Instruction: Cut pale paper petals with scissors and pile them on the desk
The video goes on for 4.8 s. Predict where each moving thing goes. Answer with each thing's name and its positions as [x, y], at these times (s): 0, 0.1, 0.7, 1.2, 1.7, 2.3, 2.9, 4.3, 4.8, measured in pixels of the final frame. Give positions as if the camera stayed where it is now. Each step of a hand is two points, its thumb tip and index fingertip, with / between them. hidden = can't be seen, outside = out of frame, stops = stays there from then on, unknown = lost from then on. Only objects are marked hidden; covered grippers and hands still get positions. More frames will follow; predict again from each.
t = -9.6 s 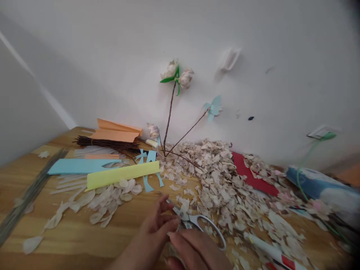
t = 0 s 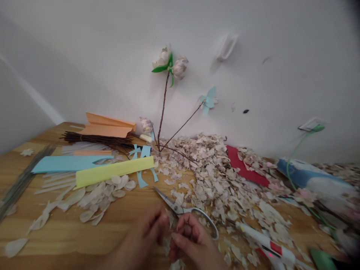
silver scissors: [180, 211] [180, 211] [181, 212] [230, 214] [284, 227] [278, 231] [273, 235] hidden hidden
left hand: [168, 209]/[162, 226] [155, 190]/[151, 209] [161, 208]/[160, 198] [175, 262]/[189, 231] [197, 240]/[194, 216] outside [207, 267]/[218, 241] [182, 184]/[189, 170] [179, 183]/[185, 176]
right hand: [175, 232]/[180, 232] [185, 225]/[189, 232] [203, 238]/[192, 216] [241, 240]/[233, 227] [279, 248]/outside [276, 250]/[267, 251] [274, 256]/[264, 256] unknown

